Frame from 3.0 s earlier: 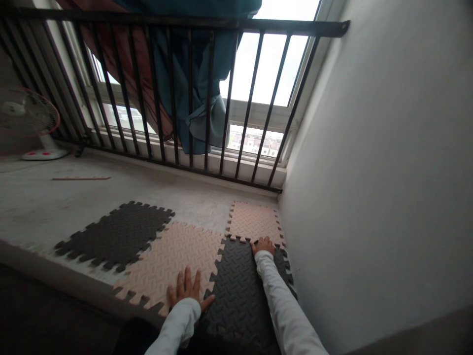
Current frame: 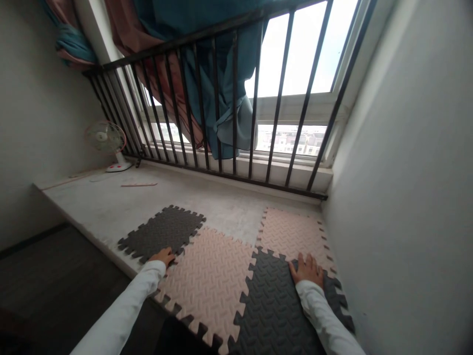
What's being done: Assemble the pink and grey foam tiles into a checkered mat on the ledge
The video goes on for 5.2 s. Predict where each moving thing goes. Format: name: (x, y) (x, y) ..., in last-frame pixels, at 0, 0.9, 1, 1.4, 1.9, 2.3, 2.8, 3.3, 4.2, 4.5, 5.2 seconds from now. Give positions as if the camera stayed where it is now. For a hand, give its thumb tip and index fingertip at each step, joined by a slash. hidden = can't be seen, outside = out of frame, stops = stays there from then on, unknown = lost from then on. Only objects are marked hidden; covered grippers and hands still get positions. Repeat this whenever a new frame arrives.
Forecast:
grey foam tile: (163, 233) (236, 218) (235, 218) (235, 217) (235, 219) stops
left hand: (169, 258)/(173, 260) (253, 240)/(260, 235) (253, 241)/(261, 236) (256, 243)/(262, 239) (261, 248)/(263, 236) (237, 232)/(224, 223) (220, 245)/(213, 232) (219, 242)/(211, 229) (221, 273)/(216, 254) (221, 269)/(215, 254) (225, 283)/(215, 254)

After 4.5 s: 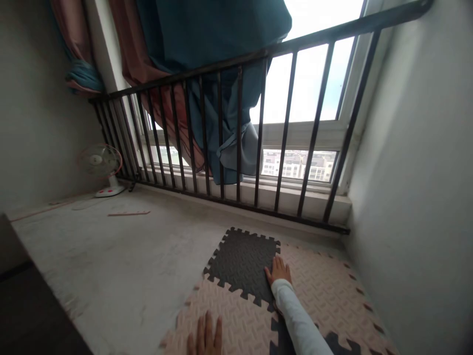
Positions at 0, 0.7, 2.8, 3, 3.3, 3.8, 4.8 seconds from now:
grey foam tile: (244, 262) (243, 262) (244, 279) stops
pink foam tile: (225, 320) (225, 320) (225, 320) (225, 320) (225, 320) (219, 332) (219, 316)
left hand: (226, 345)/(218, 317) outside/(218, 319) outside outside outside outside outside
right hand: (266, 265)/(274, 256) (269, 250)/(276, 242) unknown

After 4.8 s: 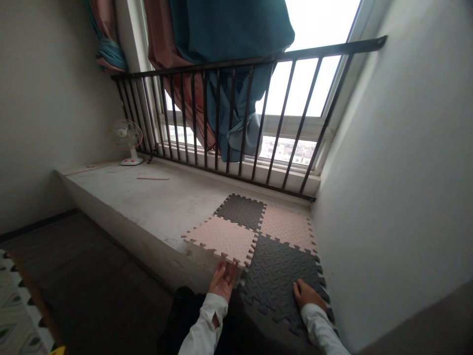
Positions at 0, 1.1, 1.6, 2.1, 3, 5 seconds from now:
grey foam tile: (241, 210) (241, 210) (241, 210) (241, 210) (241, 210) (234, 217)
pink foam tile: (223, 238) hidden (220, 245) (219, 240) (216, 231) (241, 206)

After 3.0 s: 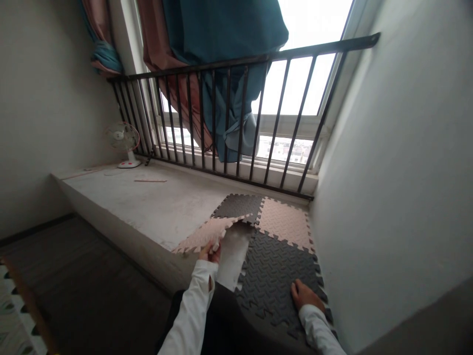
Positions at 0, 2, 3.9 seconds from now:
grey foam tile: (239, 206) (232, 217) hidden
pink foam tile: (211, 233) (238, 206) (173, 234)
left hand: (210, 239)/(211, 232) (243, 216)/(244, 219) (172, 255)/(161, 253)

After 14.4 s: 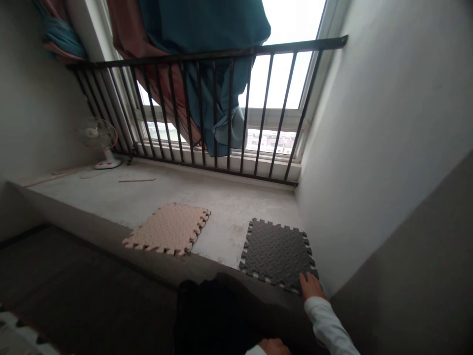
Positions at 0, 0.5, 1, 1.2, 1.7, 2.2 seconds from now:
pink foam tile: (170, 228) (170, 228) (170, 228) (170, 226) (173, 228) (235, 245)
right hand: (307, 288)/(299, 274) (285, 256)/(288, 248) stops

